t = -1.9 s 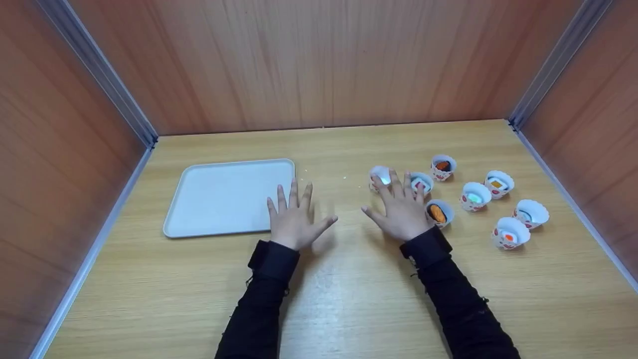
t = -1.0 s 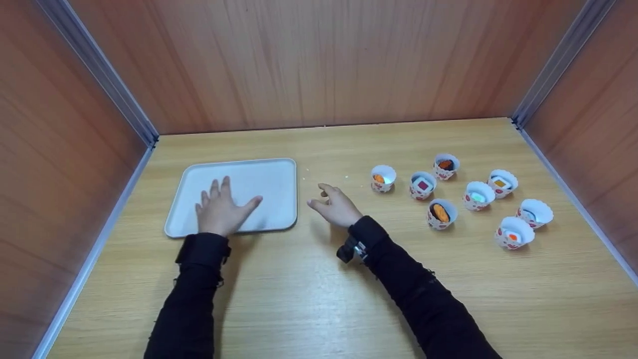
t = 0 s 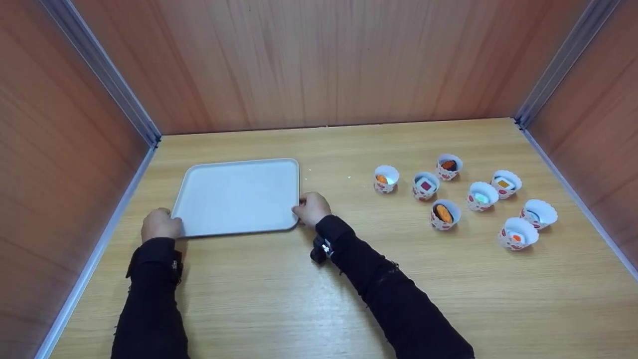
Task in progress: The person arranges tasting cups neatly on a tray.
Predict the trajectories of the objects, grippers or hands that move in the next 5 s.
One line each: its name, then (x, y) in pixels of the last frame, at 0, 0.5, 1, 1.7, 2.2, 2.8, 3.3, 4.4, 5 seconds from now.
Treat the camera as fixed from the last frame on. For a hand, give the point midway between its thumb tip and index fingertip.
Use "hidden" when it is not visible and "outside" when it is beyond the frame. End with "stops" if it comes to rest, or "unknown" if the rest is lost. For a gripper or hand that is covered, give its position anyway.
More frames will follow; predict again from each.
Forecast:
white rectangular tray: (237, 196) (237, 197) (240, 201) (246, 205) (256, 209) (275, 216) (294, 225) (345, 244) (362, 248)
left hand: (167, 218) (167, 221) (168, 224) (175, 229) (186, 228) (203, 232) (220, 235) (269, 245) (287, 243)
right hand: (290, 208) (294, 208) (297, 210) (303, 216) (314, 217) (336, 225) (357, 234) (412, 253) (429, 261)

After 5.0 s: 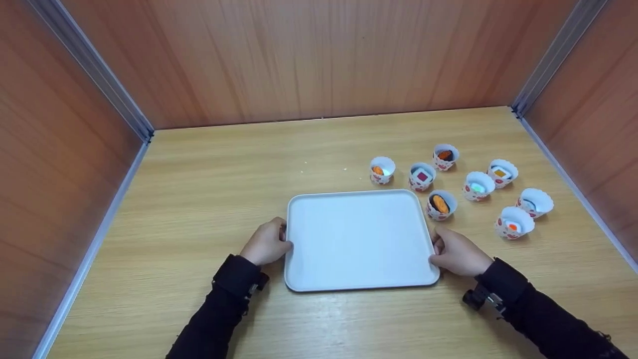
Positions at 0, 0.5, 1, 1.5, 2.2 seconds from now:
right hand: (426, 252) (434, 239) (504, 209) stops

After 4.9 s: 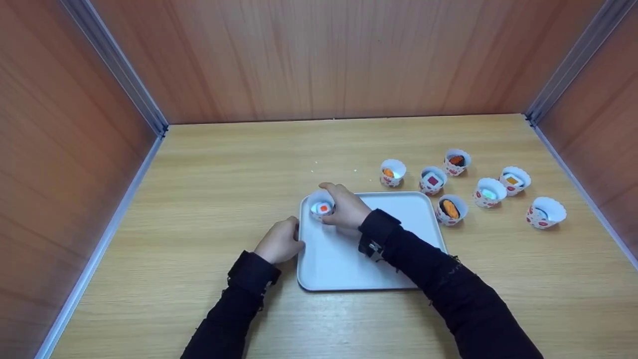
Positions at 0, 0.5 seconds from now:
right hand: (316, 202) (353, 191)

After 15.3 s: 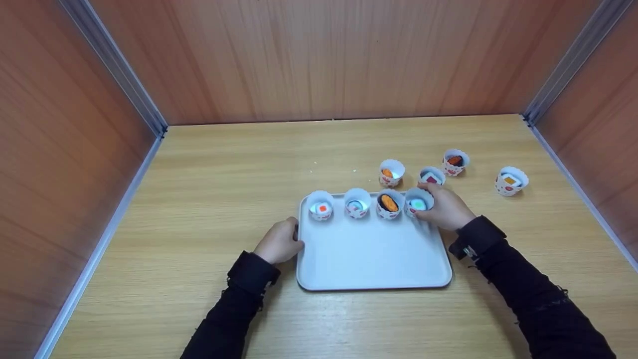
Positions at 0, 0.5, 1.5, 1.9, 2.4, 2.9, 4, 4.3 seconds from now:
paper cup with yellow-center sushi: (511, 181) (511, 181) (511, 181) (511, 181) (508, 180) (508, 182) (452, 176) (422, 187)
right hand: (413, 199) (414, 199) (485, 165) (499, 169) (503, 177) (505, 177) (445, 173) (413, 182)

